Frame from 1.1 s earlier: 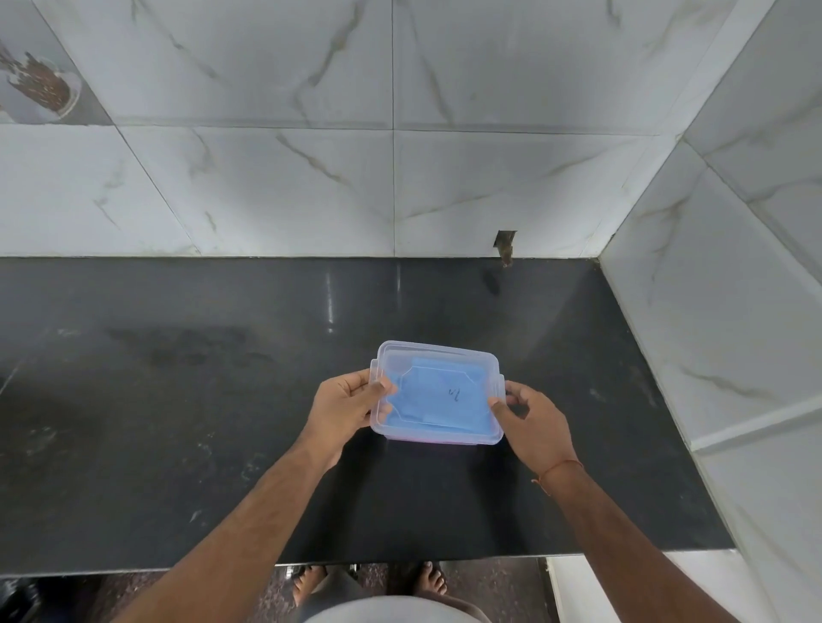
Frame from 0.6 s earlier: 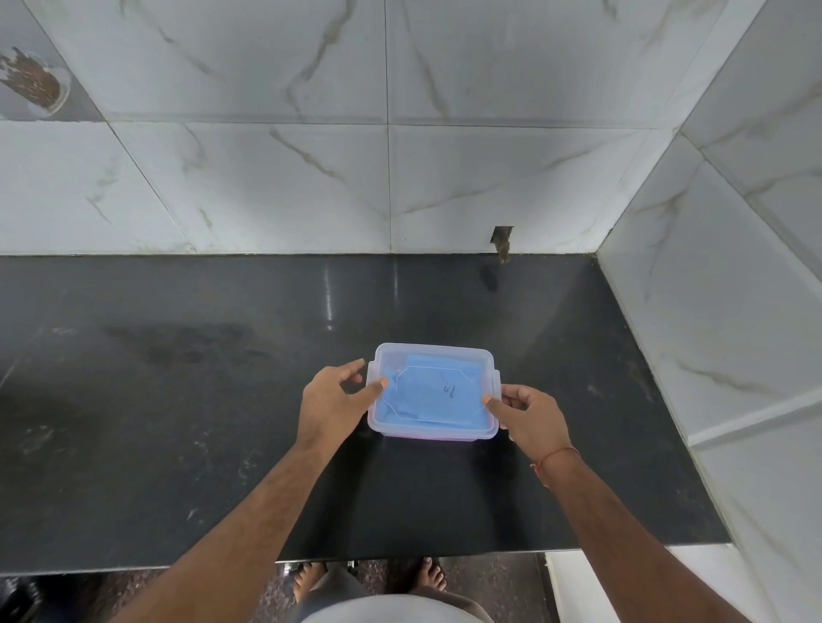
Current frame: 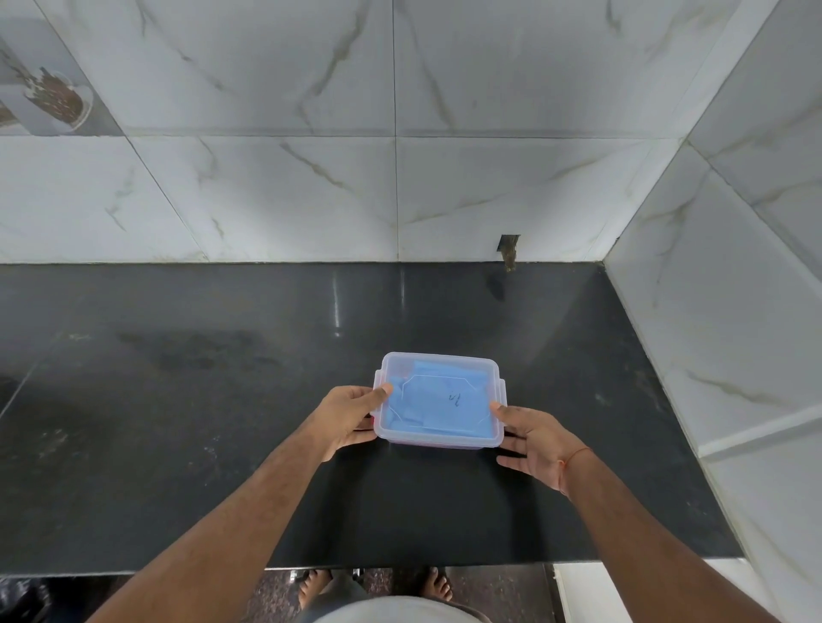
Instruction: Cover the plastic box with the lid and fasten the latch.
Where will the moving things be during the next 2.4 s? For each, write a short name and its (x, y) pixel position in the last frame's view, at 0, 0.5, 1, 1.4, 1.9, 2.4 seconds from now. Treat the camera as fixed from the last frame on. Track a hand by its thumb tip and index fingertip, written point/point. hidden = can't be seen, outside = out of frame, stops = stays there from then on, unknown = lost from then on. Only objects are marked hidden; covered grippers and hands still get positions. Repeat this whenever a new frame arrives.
translucent plastic lid: (439, 399) (438, 399) (439, 399) (440, 399) (390, 391) (333, 377)
blue plastic box with red latches: (439, 406) (438, 405) (439, 405) (440, 405) (391, 397) (334, 383)
left hand: (390, 386)/(391, 399) (390, 388)/(380, 388) (384, 382)/(379, 382) (384, 379)/(373, 365) (336, 381)/(326, 371) (272, 372)/(260, 346)
right hand: (488, 409)/(488, 415) (489, 408)/(498, 404) (494, 402)/(499, 407) (498, 400)/(508, 420) (436, 409)/(446, 372) (378, 386)/(401, 348)

